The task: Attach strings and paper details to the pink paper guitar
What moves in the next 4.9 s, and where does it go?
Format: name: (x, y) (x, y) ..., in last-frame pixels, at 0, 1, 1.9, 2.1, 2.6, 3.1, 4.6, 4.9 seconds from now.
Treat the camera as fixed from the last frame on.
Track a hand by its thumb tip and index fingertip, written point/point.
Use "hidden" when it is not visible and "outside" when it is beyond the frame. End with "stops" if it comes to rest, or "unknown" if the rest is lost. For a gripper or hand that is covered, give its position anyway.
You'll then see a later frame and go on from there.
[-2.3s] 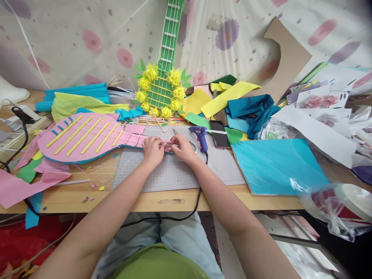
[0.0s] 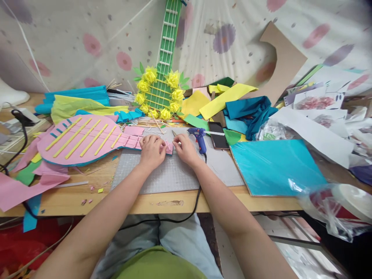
left hand: (166, 147)/(165, 147) (165, 145)/(165, 148) (165, 144)/(166, 145) (166, 144)/(166, 146) (168, 143)/(168, 145) (168, 143)/(167, 145) (163, 146)/(165, 139) (167, 149)/(169, 141)
right hand: (174, 143)/(173, 143) (175, 147)/(170, 145) (176, 142)/(181, 131) (169, 146)/(173, 138) (168, 147)/(172, 140) (165, 150)/(171, 141) (165, 153)/(169, 144) (166, 153)/(168, 144)

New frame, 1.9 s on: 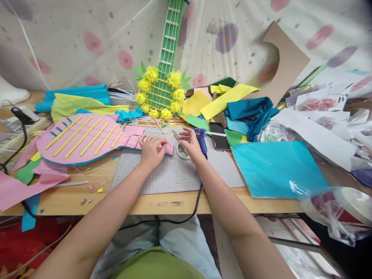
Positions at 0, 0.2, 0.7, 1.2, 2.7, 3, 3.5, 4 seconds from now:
right hand: (177, 142)/(181, 131) (169, 147)/(174, 138) (168, 148)/(173, 140) (166, 150)/(172, 142) (166, 154)/(169, 144) (166, 153)/(168, 144) (168, 152)/(169, 144) (170, 152)/(169, 144)

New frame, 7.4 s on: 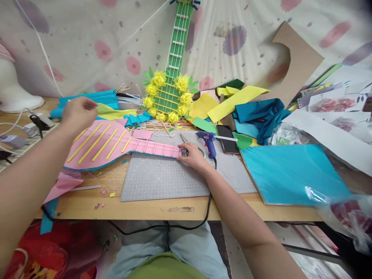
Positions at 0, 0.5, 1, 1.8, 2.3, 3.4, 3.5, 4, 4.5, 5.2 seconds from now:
thin white string: (158, 146) (177, 148) (178, 148) (178, 147) (179, 146) (177, 146) (176, 146) (172, 144) (166, 144) (169, 146)
right hand: (178, 157)/(177, 148) (178, 157)/(178, 148) (178, 157)/(178, 148) (182, 147)/(181, 146) (183, 145)/(182, 149) (182, 145)/(181, 149) (181, 145)/(181, 149) (174, 145)/(175, 149) (167, 144)/(170, 150) (174, 146)/(172, 147)

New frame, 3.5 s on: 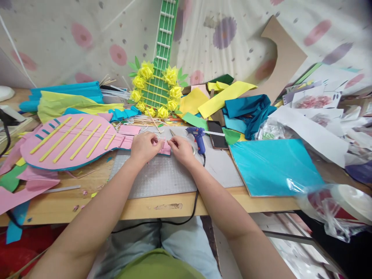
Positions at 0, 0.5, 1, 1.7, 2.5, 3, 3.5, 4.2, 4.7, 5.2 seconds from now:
thin white string: (164, 142) (160, 140) (154, 140) (157, 142) (155, 140) stops
right hand: (169, 141)/(169, 145) (162, 141)/(163, 145) (155, 140)/(158, 146) (161, 142)/(160, 143) (156, 142)/(155, 142) (160, 139)/(158, 139) (159, 139)/(157, 139) (159, 143)/(158, 133) (162, 140)/(159, 133) (159, 141)/(157, 140)

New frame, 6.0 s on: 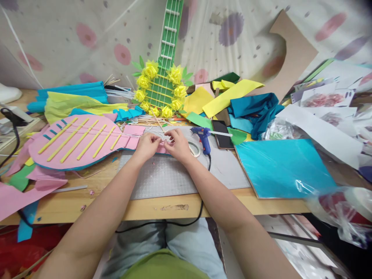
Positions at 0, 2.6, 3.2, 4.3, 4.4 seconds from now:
left hand: (161, 140)/(160, 145) (159, 138)/(156, 133) (160, 143)/(156, 136) stops
right hand: (166, 141)/(164, 136) (168, 134)/(169, 137) (160, 139)/(161, 141) stops

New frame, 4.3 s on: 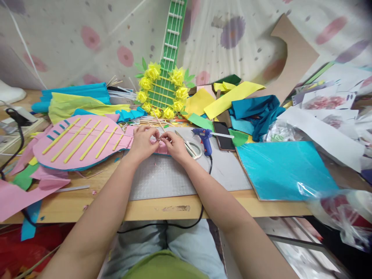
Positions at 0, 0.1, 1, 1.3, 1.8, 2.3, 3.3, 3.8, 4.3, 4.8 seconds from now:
left hand: (157, 141)/(158, 139) (157, 141)/(158, 139) (161, 137)/(161, 137) (161, 137)/(161, 137) (160, 138)/(160, 138) (164, 138)/(163, 141) stops
right hand: (162, 139)/(160, 140) (161, 138)/(160, 140) (161, 137)/(161, 139) (162, 136)/(161, 139) (163, 142)/(162, 134) (165, 140)/(162, 139) (169, 139)/(167, 136) (165, 141)/(165, 136) (165, 140)/(164, 141) (170, 141)/(168, 137)

